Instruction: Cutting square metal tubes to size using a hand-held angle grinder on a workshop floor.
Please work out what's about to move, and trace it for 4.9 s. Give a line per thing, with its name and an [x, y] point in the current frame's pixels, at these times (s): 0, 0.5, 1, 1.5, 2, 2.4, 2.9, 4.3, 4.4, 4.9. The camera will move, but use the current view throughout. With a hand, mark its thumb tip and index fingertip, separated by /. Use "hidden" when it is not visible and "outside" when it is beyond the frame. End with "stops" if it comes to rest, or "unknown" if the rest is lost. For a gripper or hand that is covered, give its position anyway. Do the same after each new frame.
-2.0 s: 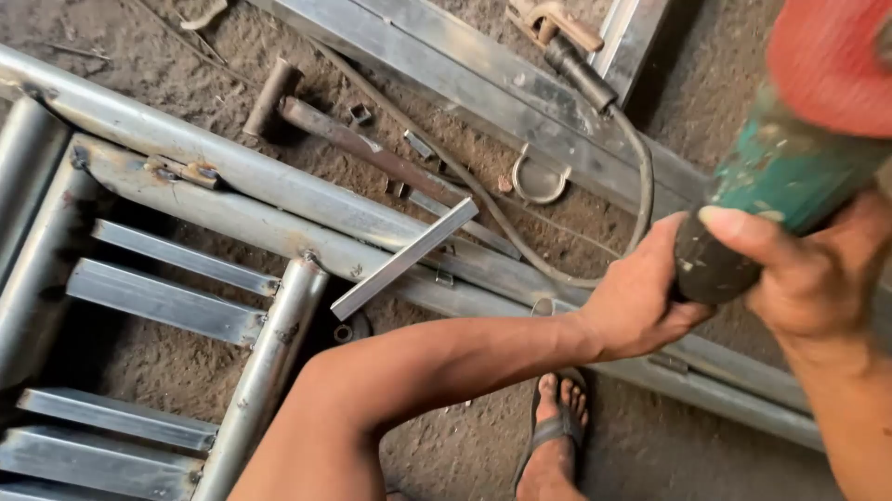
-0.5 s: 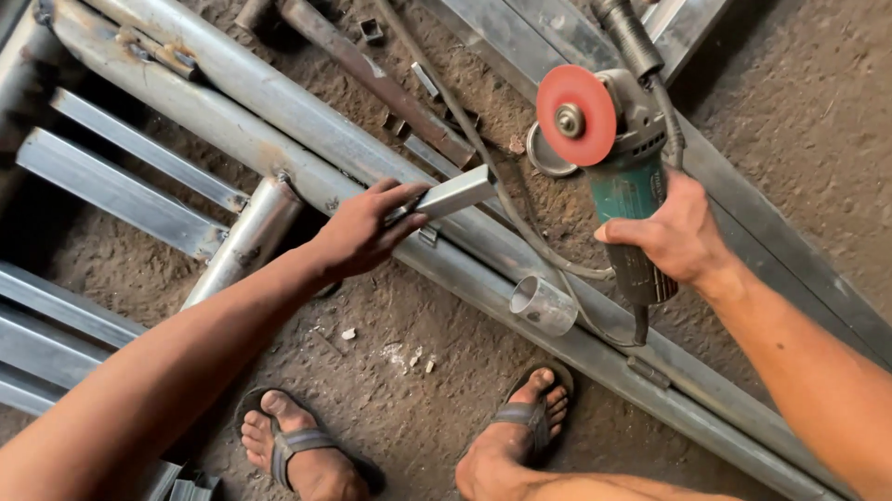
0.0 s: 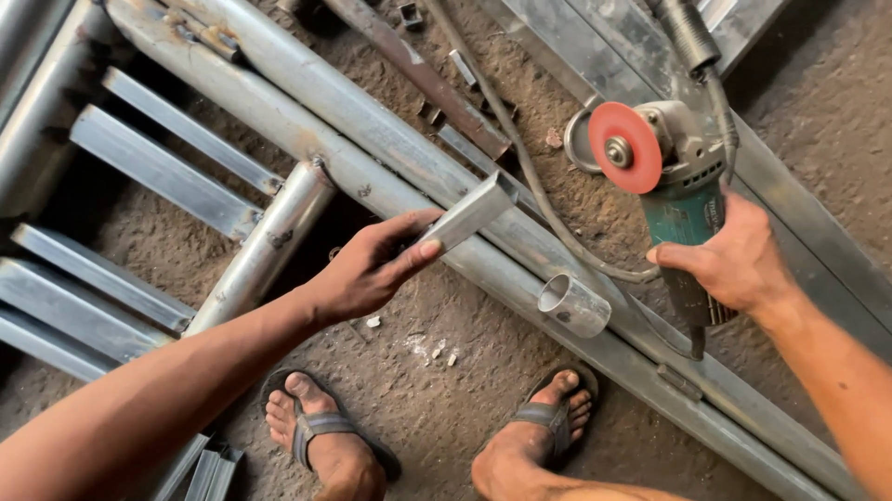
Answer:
teal angle grinder with red disc: [682, 212] [662, 199] [664, 204] [663, 208] [667, 211] [671, 216] [672, 219] [636, 222] stops
short square metal tube: [435, 237] [334, 179] [385, 207] [388, 242] [387, 250] [409, 303] [413, 271] [395, 200] stops
left hand: [435, 251]/[450, 224] [317, 156]/[340, 169] [356, 197]/[391, 215] [427, 263]/[415, 232] [394, 272]/[410, 245] [414, 307]/[424, 294] [423, 263]/[434, 291] [436, 202]/[453, 161] [436, 203]/[452, 160] [443, 199]/[449, 163]
right hand: [660, 254]/[675, 218] [643, 246]/[666, 202] [645, 251]/[662, 208] [643, 253]/[660, 213] [650, 258]/[675, 223] [653, 261]/[669, 222] [651, 264]/[664, 227] [635, 264]/[645, 215] stops

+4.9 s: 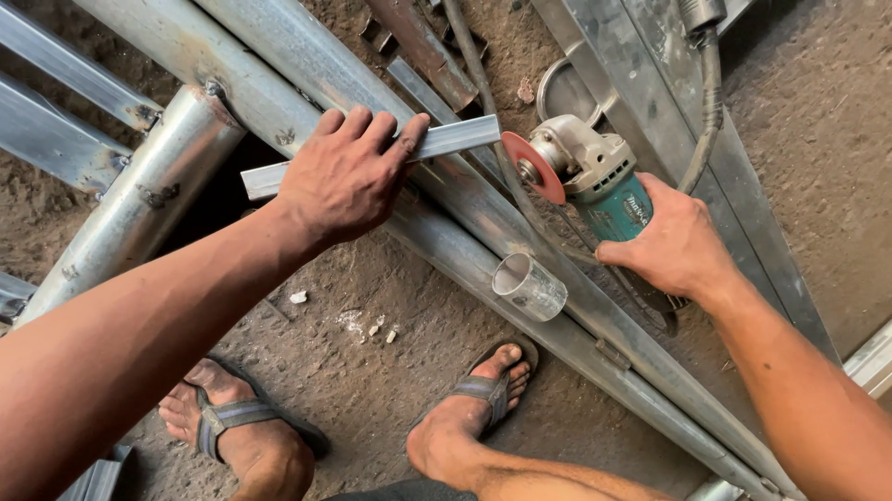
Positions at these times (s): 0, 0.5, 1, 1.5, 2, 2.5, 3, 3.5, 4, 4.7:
teal angle grinder with red disc: [612, 207] [611, 206] [615, 205] [615, 205] [613, 207] [613, 207] [614, 201] [623, 194] [622, 187] [619, 179]
left hand: [408, 155]/[417, 110] [409, 155]/[416, 110] [398, 159]/[420, 113] [401, 160]/[418, 115] [400, 159]/[417, 116] [402, 161]/[416, 115] [404, 162]/[417, 116] [405, 161]/[416, 116] [403, 156]/[414, 117] [390, 160]/[417, 116]

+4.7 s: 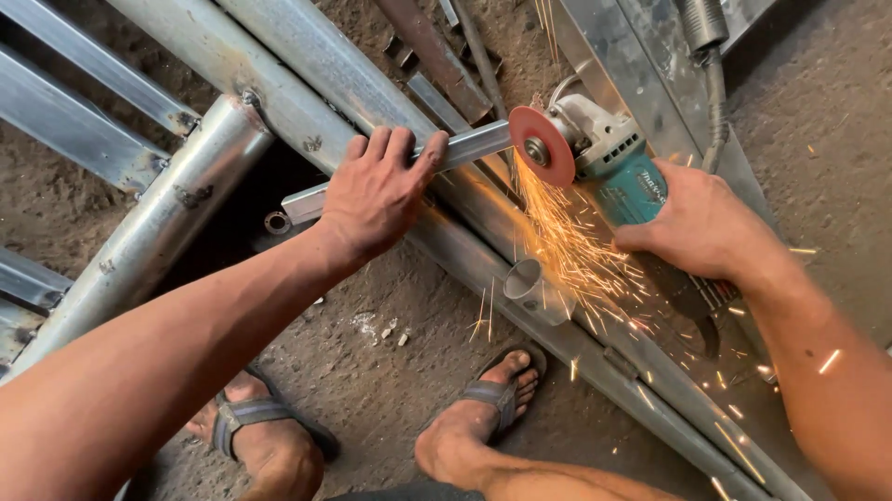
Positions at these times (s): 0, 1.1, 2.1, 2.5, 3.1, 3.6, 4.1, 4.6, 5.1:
teal angle grinder with red disc: [630, 186] [612, 183] [614, 192] [616, 195] [624, 191] [623, 191] [617, 190] [605, 186] [599, 190]
left hand: [412, 170]/[438, 128] [412, 169]/[442, 122] [439, 173]/[438, 131] [437, 169]/[434, 131] [435, 175]/[432, 134] [441, 174]/[436, 135] [440, 174]/[439, 133] [439, 174]/[440, 132] [431, 189]/[435, 132]
right hand: [627, 244]/[638, 204] [608, 237]/[626, 210] [613, 246]/[628, 202] [615, 244]/[636, 207] [622, 245]/[637, 190] [621, 246]/[629, 202] [612, 244]/[620, 206] [598, 237]/[613, 212] [570, 239]/[605, 213]

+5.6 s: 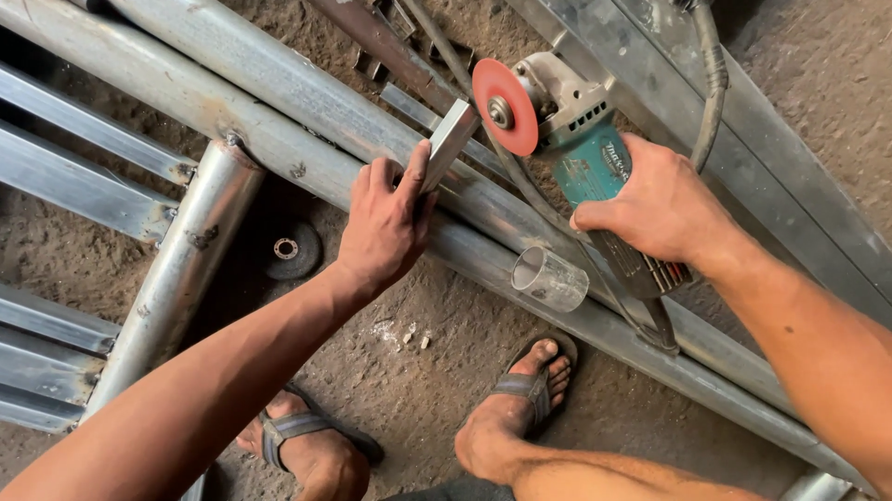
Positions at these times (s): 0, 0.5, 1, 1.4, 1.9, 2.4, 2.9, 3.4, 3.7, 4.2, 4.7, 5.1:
teal angle grinder with red disc: [591, 163] [584, 161] [581, 159] [582, 159] [581, 161] [579, 161] [578, 156] [573, 147] [573, 151] [571, 142] [574, 145] [578, 146]
left hand: [435, 194]/[426, 142] [435, 197]/[427, 142] [436, 196]/[426, 142] [437, 195]/[426, 142] [435, 196]/[426, 143] [436, 196]/[425, 146] [430, 196]/[409, 152] [427, 201]/[419, 139] [416, 197]/[419, 140] [428, 197]/[421, 141] [429, 204]/[425, 144] [426, 205]/[424, 144]
right hand: [564, 220]/[603, 188] [554, 218]/[598, 188] [555, 215]/[597, 184] [559, 217]/[597, 186] [557, 211]/[597, 180] [549, 219]/[595, 182] [550, 214]/[593, 170] [551, 210]/[592, 172] [568, 213]/[591, 174] [563, 205]/[587, 163] [568, 205]/[589, 160] [572, 208]/[594, 169]

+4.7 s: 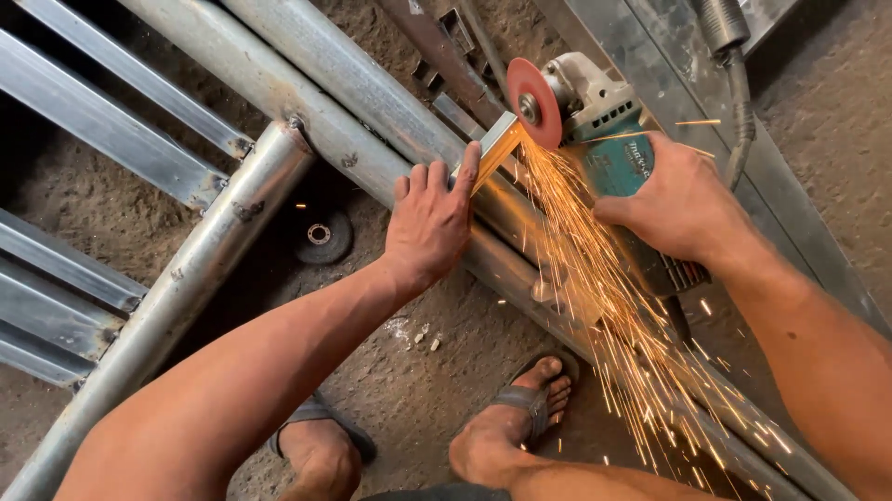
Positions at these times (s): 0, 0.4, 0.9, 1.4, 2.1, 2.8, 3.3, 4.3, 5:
teal angle grinder with red disc: [616, 159] [619, 160] [619, 163] [631, 171] [634, 201] [630, 203] [628, 202] [627, 193] [616, 192]
short square metal tube: [454, 188] [455, 187] [455, 186] [435, 188] [414, 183] [415, 182] [418, 181] [423, 195] [435, 195]
left hand: [463, 201]/[469, 143] [461, 202]/[470, 142] [462, 203]/[469, 142] [447, 194]/[459, 135] [445, 179]/[466, 136] [452, 180]/[466, 136] [447, 184]/[466, 143] [450, 196]/[468, 133] [459, 195]/[474, 142]
right hand: [605, 214]/[627, 174] [607, 217]/[630, 184] [607, 219]/[629, 185] [621, 224]/[642, 184] [631, 247]/[642, 192] [625, 252]/[637, 204] [602, 248]/[635, 202] [593, 242]/[631, 200] [588, 242]/[621, 205]

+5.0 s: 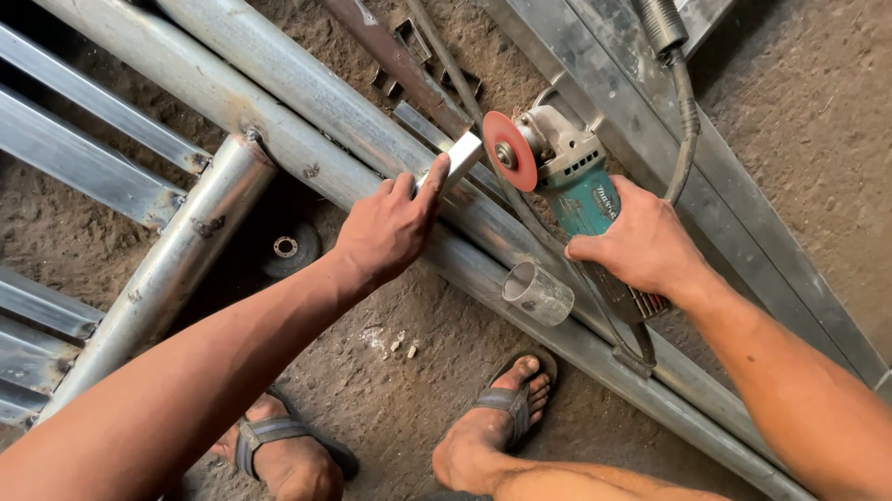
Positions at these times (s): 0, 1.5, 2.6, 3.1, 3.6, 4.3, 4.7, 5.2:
short square metal tube: [407, 207] [414, 205] [420, 205] [420, 204] [406, 204] [381, 186] stops
left hand: [431, 206]/[444, 153] [440, 207]/[451, 157] [440, 205]/[448, 156] [437, 207]/[450, 154] [438, 206]/[441, 153] [418, 183]/[420, 141] [405, 183]/[422, 144] [399, 182]/[420, 142]

